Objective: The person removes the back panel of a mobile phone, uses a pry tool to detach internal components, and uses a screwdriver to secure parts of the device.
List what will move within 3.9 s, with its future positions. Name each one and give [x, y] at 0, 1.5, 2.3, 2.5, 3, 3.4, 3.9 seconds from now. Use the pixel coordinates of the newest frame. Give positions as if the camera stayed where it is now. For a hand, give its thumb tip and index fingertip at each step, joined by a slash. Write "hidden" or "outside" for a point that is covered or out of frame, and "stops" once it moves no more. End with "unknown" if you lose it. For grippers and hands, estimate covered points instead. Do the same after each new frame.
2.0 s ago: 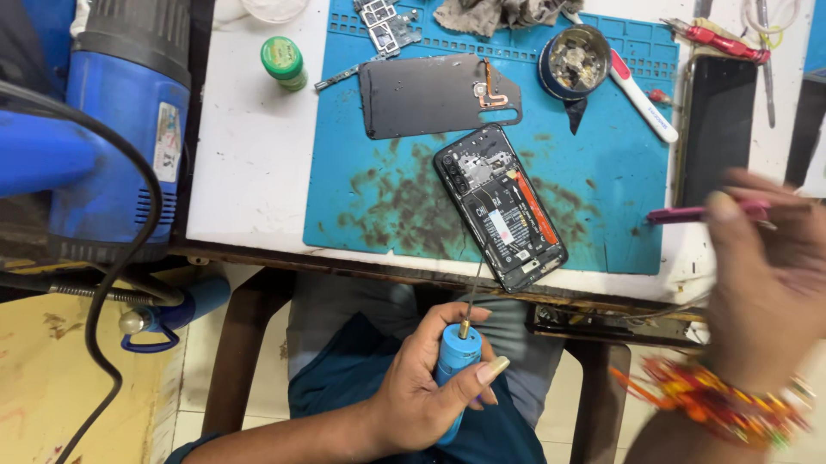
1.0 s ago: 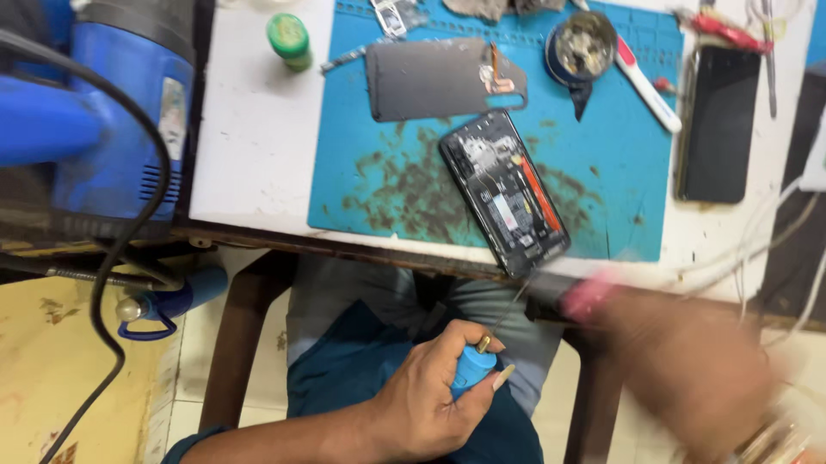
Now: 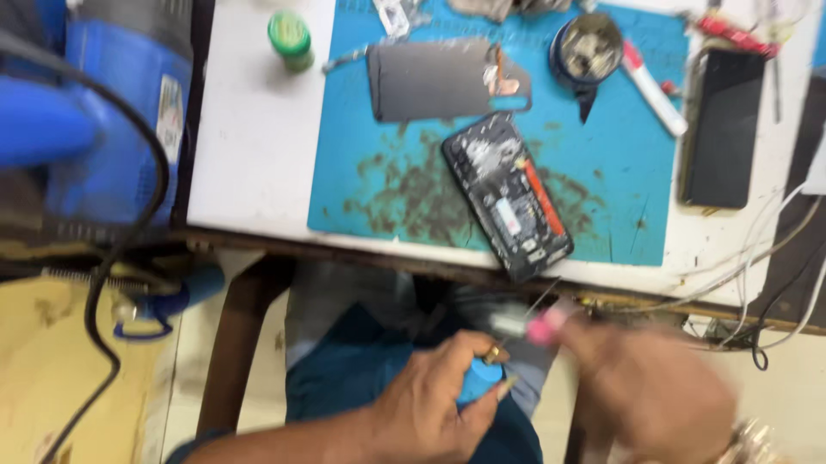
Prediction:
blue rotary glue remover tool: [479, 379] [470, 337] [571, 319] [555, 307] [543, 297] [546, 302] [548, 309]
pink utility knife: [547, 326] [637, 187] stops
left hand: [501, 390]/[491, 356] [501, 375]/[494, 311] [476, 249]/[435, 140] [476, 247]/[430, 151] [470, 235]/[435, 164] stops
right hand: [612, 355]/[600, 311] [715, 394]/[712, 399] [546, 339]/[579, 287] [531, 322]/[571, 277] [525, 311]/[557, 270] [531, 317]/[559, 278] [535, 324]/[561, 285]

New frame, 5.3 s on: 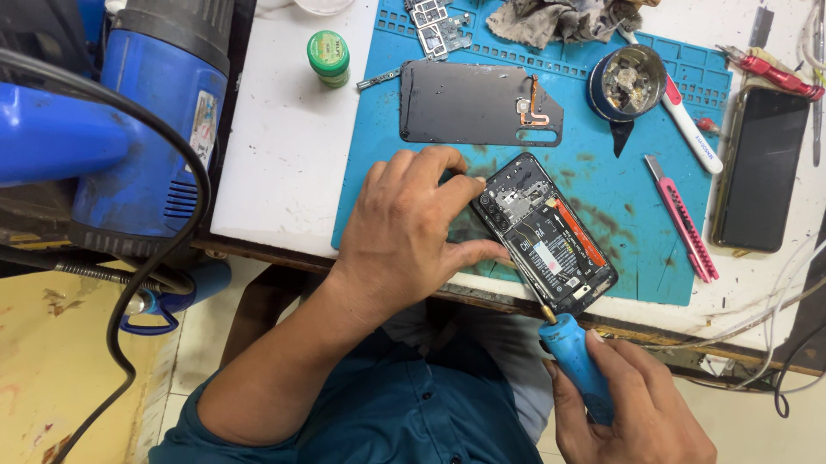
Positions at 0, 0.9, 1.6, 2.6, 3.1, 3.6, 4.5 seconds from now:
blue rotary glue remover tool: [576, 361] [582, 345] [606, 358] [574, 369] [576, 368] [567, 363] [609, 380]
left hand: [508, 263]/[478, 182] [507, 262]/[476, 186] [506, 262]/[478, 185] [517, 282]/[476, 185] stops
right hand: [559, 369]/[596, 339] [564, 357]/[598, 320] [594, 371]/[620, 327] [553, 373]/[593, 346] [554, 369]/[594, 345] [546, 367]/[587, 340] [592, 389]/[627, 353]

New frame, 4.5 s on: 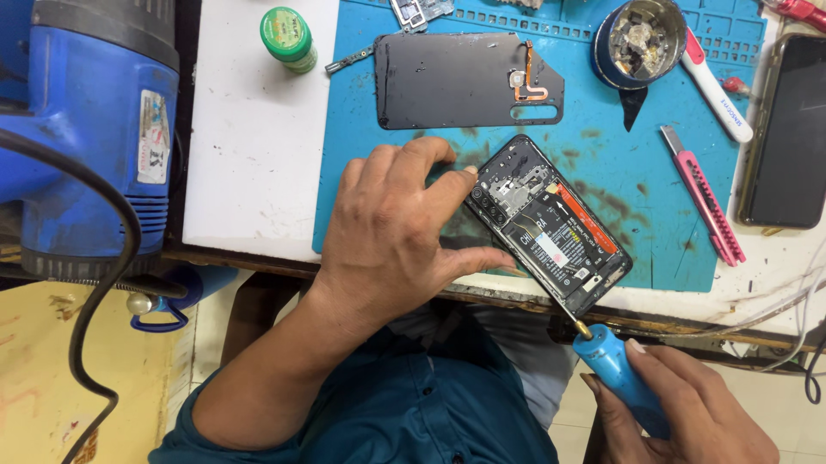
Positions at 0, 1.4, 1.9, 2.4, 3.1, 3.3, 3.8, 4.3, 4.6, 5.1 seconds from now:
right hand: [599, 380]/[636, 344] [591, 373]/[627, 345] [585, 375]/[623, 345] [577, 371]/[619, 346] [583, 372]/[622, 344] stops

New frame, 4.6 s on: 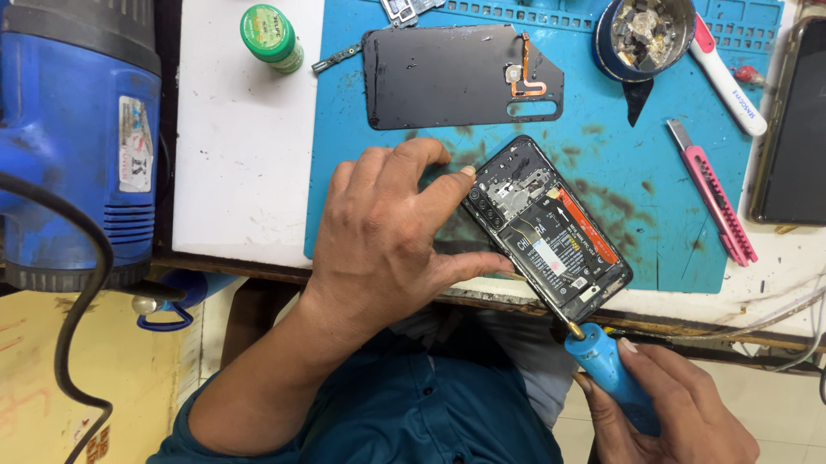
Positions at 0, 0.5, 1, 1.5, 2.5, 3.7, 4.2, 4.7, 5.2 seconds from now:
blue rotary glue remover tool: [608, 370] [609, 369] [623, 368] [605, 372] [602, 370] [750, 165] [746, 183] stops
pink utility knife: [714, 196] [714, 196] [714, 196] [714, 196] [714, 196] [714, 196] [689, 165] [595, 240] [537, 268]
left hand: [506, 281]/[464, 177] [504, 280]/[464, 176] [502, 278]/[463, 174] [503, 280]/[463, 176] [502, 278]/[465, 175] [496, 277]/[462, 180] [492, 284]/[460, 175] [497, 282]/[469, 166] [499, 282]/[482, 177]
right hand: [588, 373]/[628, 348] [591, 375]/[630, 347] [607, 371]/[642, 337] [581, 376]/[625, 348] [575, 372]/[622, 343] [726, 177]/[772, 163] [663, 192]/[678, 178] [597, 253]/[604, 227] [542, 288]/[546, 259]

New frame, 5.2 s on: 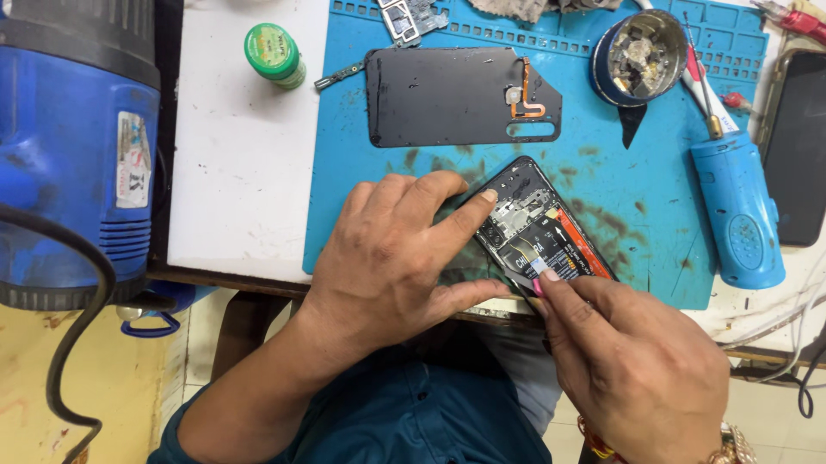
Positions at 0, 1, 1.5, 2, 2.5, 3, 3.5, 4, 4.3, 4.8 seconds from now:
pink utility knife: [541, 287] [592, 335] [729, 215] [618, 169] stops
opened phone with exposed battery: [539, 237] [540, 241] [537, 257] [540, 247] [538, 241] [542, 243] [538, 245] [540, 247] [542, 253] [538, 243]
tool drawer: [755, 367] [755, 367] [755, 367] [755, 367] [683, 372] [711, 406] stops
left hand: [500, 297]/[484, 194] [499, 299]/[482, 194] [496, 304]/[492, 198] [499, 282]/[486, 200] [493, 272]/[484, 199] [497, 277]/[484, 200] [492, 275]/[480, 195] [494, 280]/[481, 194] [496, 285]/[479, 200] [486, 257]/[472, 187]
right hand: [542, 303]/[546, 275] [605, 332]/[605, 293] [691, 268]/[716, 271] [576, 390]/[587, 390] [666, 364]/[676, 365] [786, 323]/[796, 309] [815, 199]/outside outside [652, 294]/[675, 292] [635, 335]/[648, 287]

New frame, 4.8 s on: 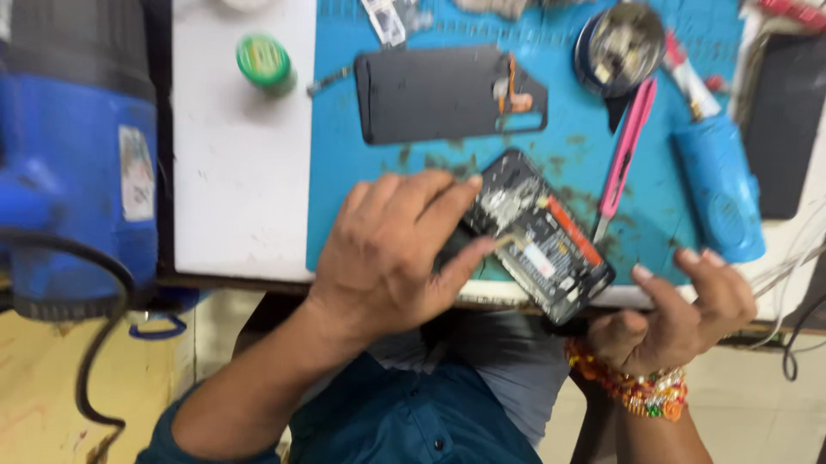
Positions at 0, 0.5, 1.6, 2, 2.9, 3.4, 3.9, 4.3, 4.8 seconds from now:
tool drawer: [574, 326] [574, 326] [662, 346] [654, 333] [654, 333] [654, 333] [637, 329] hidden hidden
red screwdriver with white cap: hidden hidden hidden hidden hidden [658, 402] [602, 357] [608, 353] [619, 346]
left hand: [485, 251]/[468, 182] [477, 269]/[456, 228] [476, 270]/[454, 242] [462, 344]/[463, 335] [440, 260]/[436, 260] [429, 240]/[424, 235] [433, 220]/[426, 213] [430, 215]/[421, 206] [448, 294]/[447, 271]
right hand: [633, 320]/[644, 273] [585, 390]/[594, 388] [552, 435]/[587, 420] [634, 425]/[654, 420] [714, 305]/[697, 328] [686, 366]/[667, 364] [635, 352]/[623, 342] [751, 391]/[743, 380] outside

